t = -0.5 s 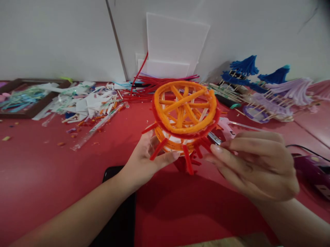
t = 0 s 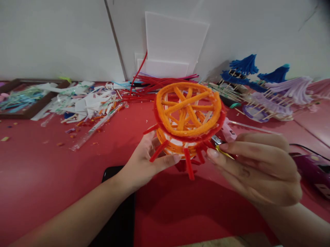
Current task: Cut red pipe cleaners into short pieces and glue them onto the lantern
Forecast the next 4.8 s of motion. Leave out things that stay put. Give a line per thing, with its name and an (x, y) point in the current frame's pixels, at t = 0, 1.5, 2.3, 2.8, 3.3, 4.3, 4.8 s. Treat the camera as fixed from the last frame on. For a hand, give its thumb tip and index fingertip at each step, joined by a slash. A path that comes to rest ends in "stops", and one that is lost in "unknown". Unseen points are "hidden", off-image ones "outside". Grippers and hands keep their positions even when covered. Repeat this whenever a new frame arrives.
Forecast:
orange and red pipe cleaner lantern: (186, 121) (166, 111) (164, 112) (180, 119) (178, 118) stops
short red pipe cleaner piece: hidden hidden (199, 147) (194, 155) (197, 148) (197, 149) (203, 143)
left hand: (186, 159)/(175, 129) (174, 142)/(160, 127) (179, 146)/(165, 129) (181, 151)/(164, 126) (181, 152)/(172, 129) (187, 158)/(179, 136) (186, 160)/(183, 139)
right hand: (208, 150)/(208, 158) (207, 151)/(207, 150) (206, 150)/(204, 156) (201, 154)/(196, 157) (199, 151)/(201, 161) (201, 157)/(197, 159) (203, 148)/(202, 156)

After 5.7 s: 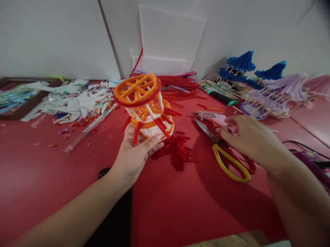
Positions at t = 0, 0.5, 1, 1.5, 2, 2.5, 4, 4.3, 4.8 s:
orange and red pipe cleaner lantern: (144, 108) (149, 109) (146, 108) (150, 108) (151, 108) (150, 109) (147, 110) stops
pink hot glue gun: (217, 120) (247, 102) (241, 158) (233, 161) (232, 160) (231, 159) (235, 159) stops
left hand: (162, 133)/(146, 124) (162, 136)/(146, 124) (161, 138)/(147, 125) (164, 139)/(154, 128) (166, 139)/(158, 127) (164, 139)/(151, 128) (162, 140)/(146, 130) stops
right hand: (217, 126)/(225, 124) (221, 118)/(231, 119) (216, 156)/(212, 146) (215, 155)/(212, 147) (215, 150)/(214, 147) (218, 152)/(215, 149) (222, 152)/(218, 149) stops

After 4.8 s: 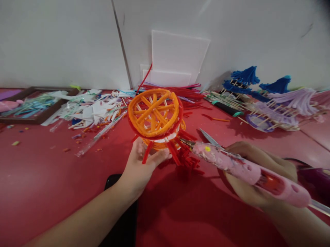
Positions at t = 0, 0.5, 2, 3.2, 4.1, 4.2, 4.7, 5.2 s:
orange and red pipe cleaner lantern: (156, 120) (150, 118) (180, 132) (170, 124) (180, 132) (180, 132) (180, 131) (166, 124)
pink hot glue gun: (244, 171) hidden (226, 133) stops
short red pipe cleaner piece: hidden hidden hidden (200, 151) (204, 159) (204, 159) (205, 157) hidden
left hand: (171, 149)/(155, 140) (165, 143)/(149, 135) (185, 167)/(175, 143) (182, 154)/(174, 141) (190, 171)/(188, 148) (190, 172)/(189, 148) (188, 171)/(186, 151) (181, 158)/(168, 141)

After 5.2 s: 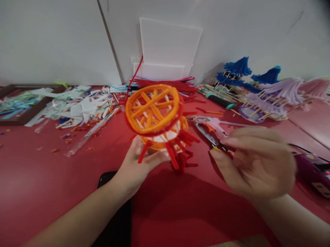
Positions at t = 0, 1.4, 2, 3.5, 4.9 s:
orange and red pipe cleaner lantern: (157, 119) (166, 121) (169, 125) (174, 127) (178, 130)
short red pipe cleaner piece: hidden (189, 146) (191, 154) (191, 158) (189, 160)
left hand: (173, 152)/(159, 137) (175, 152)/(166, 130) (180, 162)/(176, 144) (183, 165)/(181, 142) (183, 168)/(182, 148)
right hand: (209, 149)/(213, 149) (196, 152)/(193, 153) (197, 154)/(197, 159) (197, 159)/(197, 164) (194, 160)/(192, 166)

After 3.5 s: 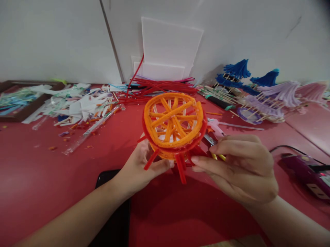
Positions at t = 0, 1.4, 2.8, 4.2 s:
orange and red pipe cleaner lantern: (174, 127) (177, 130) (154, 117) (173, 125)
left hand: (182, 165)/(180, 142) (182, 167)/(181, 148) (171, 147)/(164, 139) (171, 153)/(165, 135)
right hand: (196, 159)/(196, 163) (193, 160)/(191, 165) (198, 157)/(187, 156) (194, 155)/(189, 156)

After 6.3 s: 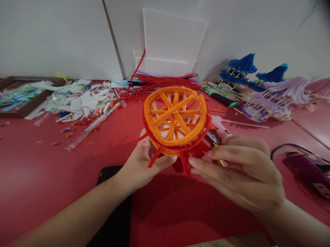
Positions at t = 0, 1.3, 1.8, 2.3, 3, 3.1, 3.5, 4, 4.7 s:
orange and red pipe cleaner lantern: hidden (168, 113) (172, 116) (177, 122) (180, 123) (182, 124) (182, 123) (181, 123) (186, 127)
short red pipe cleaner piece: hidden (195, 145) (191, 151) (191, 157) (194, 160) (193, 163) (190, 162) (191, 165) (193, 169)
right hand: (194, 160)/(192, 164) (203, 147)/(199, 149) (198, 155)/(194, 149) (195, 153)/(200, 161) (197, 163)/(198, 161) (198, 163)/(197, 163) (196, 162)/(193, 159) unknown

